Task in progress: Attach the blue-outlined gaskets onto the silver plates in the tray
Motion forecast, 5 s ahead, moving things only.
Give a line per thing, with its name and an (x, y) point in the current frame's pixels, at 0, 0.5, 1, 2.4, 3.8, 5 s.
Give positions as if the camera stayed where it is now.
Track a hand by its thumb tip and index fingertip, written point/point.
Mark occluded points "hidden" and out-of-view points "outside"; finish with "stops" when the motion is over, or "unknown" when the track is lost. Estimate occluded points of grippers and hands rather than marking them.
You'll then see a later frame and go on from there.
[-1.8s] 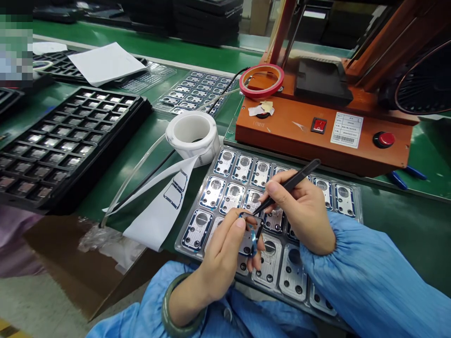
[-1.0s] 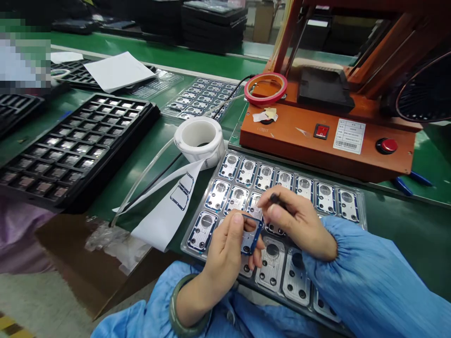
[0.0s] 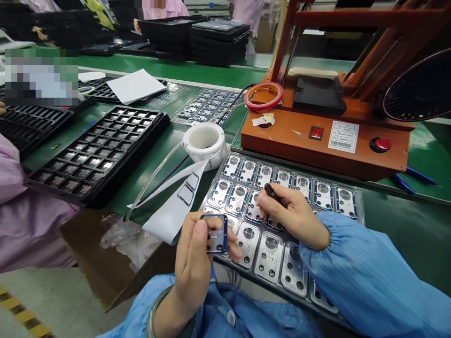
blue-outlined gasket: (185, 194) (185, 194) (185, 194) (185, 194) (179, 202) (168, 201)
white backing paper strip: (163, 185) (163, 185) (163, 185) (163, 185) hidden (176, 175)
left hand: (205, 219)/(219, 226) (222, 229)/(217, 211) (228, 265)/(233, 243) (186, 221)/(158, 203) (175, 226)/(167, 203) (151, 220)/(155, 207)

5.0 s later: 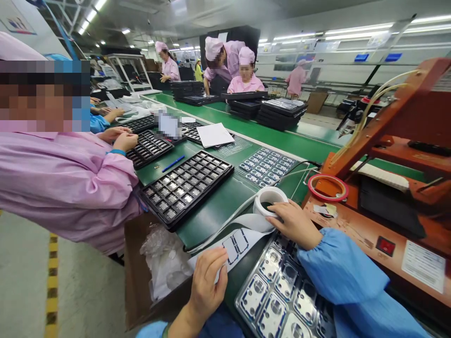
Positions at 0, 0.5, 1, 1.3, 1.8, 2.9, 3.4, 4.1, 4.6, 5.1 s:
blue-outlined gasket: (230, 250) (233, 258) (232, 258) (232, 262) (233, 262) (226, 263) (226, 262) (226, 260) (228, 260) (227, 265)
white backing paper strip: (236, 223) hidden hidden hidden hidden hidden (173, 259) hidden hidden hidden
left hand: (219, 266)/(228, 258) (252, 218)/(252, 214) (247, 220)/(246, 213) (264, 221)/(259, 221) (266, 219)/(265, 224) unknown
right hand: (268, 218)/(266, 210) (263, 227)/(262, 211) (266, 219)/(260, 214) (269, 221)/(261, 214) (269, 218)/(263, 216) (267, 221)/(261, 215) (267, 222)/(262, 215) (234, 259)/(239, 243) (239, 248)/(239, 248) (234, 275)/(232, 278)

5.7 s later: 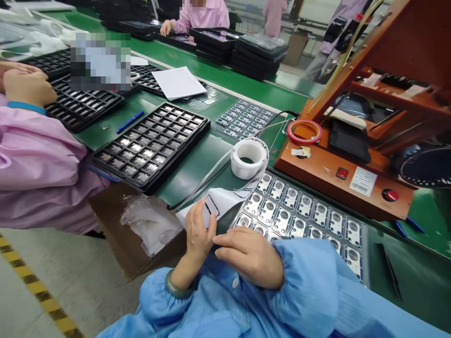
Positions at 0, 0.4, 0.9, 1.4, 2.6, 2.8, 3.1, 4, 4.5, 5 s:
blue-outlined gasket: (239, 223) (262, 233) (265, 244) (261, 230) (276, 245) stops
left hand: (211, 215)/(204, 200) (227, 226)/(234, 223) (252, 243)/(252, 249) (251, 227)/(251, 230) (267, 249)/(267, 251) (267, 249)/(267, 251) (267, 250)/(266, 253) stops
right hand: (223, 255)/(218, 255) (274, 243)/(268, 231) (279, 257)/(272, 249) (278, 233)/(272, 226) (282, 260)/(280, 270) (280, 260)/(278, 270) (281, 261)/(280, 271) (279, 260)/(278, 270) (279, 259)/(278, 269) (279, 264)/(280, 273)

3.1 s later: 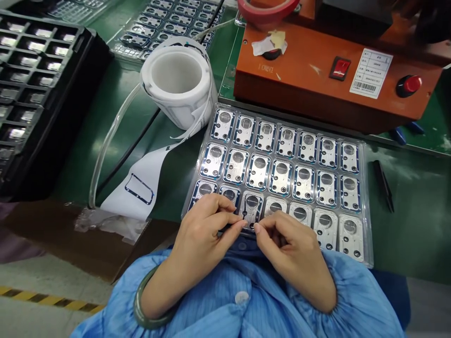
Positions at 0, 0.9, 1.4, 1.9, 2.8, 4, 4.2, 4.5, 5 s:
silver plate with holes: (251, 209) (251, 209) (251, 209) (251, 209) (251, 209) (249, 215) (237, 224) (224, 230) (227, 226)
blue-outlined gasket: (251, 209) (251, 210) (251, 210) (251, 210) (250, 210) (249, 215) (237, 227) (223, 233) (226, 228)
left hand: (240, 220)/(240, 224) (240, 220)/(239, 222) (240, 221)/(238, 222) (241, 221)/(237, 225) (240, 239)/(240, 220) (206, 227)/(211, 203) (201, 226)/(226, 209) (197, 234)/(223, 217) (201, 230)/(225, 214)
right hand: (260, 228)/(261, 240) (258, 227)/(259, 239) (258, 226)/(258, 238) (259, 231)/(262, 240) (257, 227)/(268, 240) (262, 238)/(264, 249) (251, 250)/(252, 264) (239, 252)/(235, 265) (238, 247)/(240, 260)

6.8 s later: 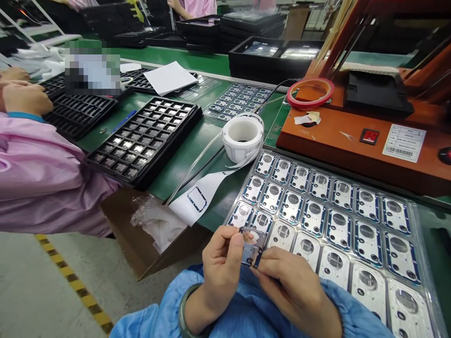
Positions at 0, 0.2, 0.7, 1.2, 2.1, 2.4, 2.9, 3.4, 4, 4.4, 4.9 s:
silver plate with holes: (252, 247) (250, 249) (246, 251) (247, 246) (249, 230) (249, 231) (252, 232) (256, 233) (258, 236) (261, 241) (267, 255)
blue-outlined gasket: (252, 248) (250, 249) (246, 251) (247, 246) (249, 230) (250, 230) (253, 231) (256, 233) (258, 236) (261, 240) (262, 244)
left hand: (238, 234)/(244, 242) (235, 237)/(244, 244) (229, 238)/(240, 237) (234, 232)/(238, 230) (237, 212)/(240, 216) (237, 213)/(240, 215) (240, 216)/(242, 215) (243, 215)/(245, 217) (249, 218)/(251, 221) (255, 226)/(258, 230) (264, 234)/(268, 240)
right hand: (258, 271)/(256, 277) (257, 273)/(255, 277) (254, 275)/(252, 280) (256, 281)/(251, 273) (262, 249)/(257, 248) (255, 252)/(254, 254) (258, 246)/(256, 257) (261, 241)/(258, 251) (264, 239)/(262, 248) (269, 236)/(265, 239) (272, 239)/(269, 252)

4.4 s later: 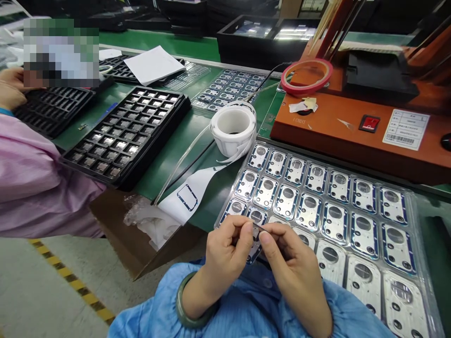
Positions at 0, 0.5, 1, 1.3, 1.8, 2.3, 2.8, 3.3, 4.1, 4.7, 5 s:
silver plate with holes: (254, 240) (260, 255) (257, 248) (260, 243) (263, 238) (272, 237) (265, 244) (262, 244) (262, 238) (257, 235) (257, 240)
blue-outlined gasket: (254, 240) (256, 244) (257, 248) (260, 243) (263, 238) (272, 237) (265, 244) (262, 244) (262, 238) (257, 235) (257, 240)
left hand: (248, 226)/(251, 229) (257, 234)/(261, 239) (248, 228)/(253, 231) (249, 227)/(254, 223) (245, 225)/(244, 230) (250, 229)/(248, 226) (249, 238)/(236, 242) (245, 245)/(233, 242) (248, 230)/(241, 234) (246, 219)/(238, 226) (246, 222)/(240, 228)
right hand: (263, 236)/(259, 238) (265, 239)/(263, 252) (259, 244)/(258, 257) (263, 240)/(263, 254) (264, 243)/(259, 245) (275, 233)/(273, 229) (266, 241)/(263, 236) (264, 242)/(261, 237) (265, 239)/(260, 235) (276, 241)/(264, 231) (277, 251)/(265, 242)

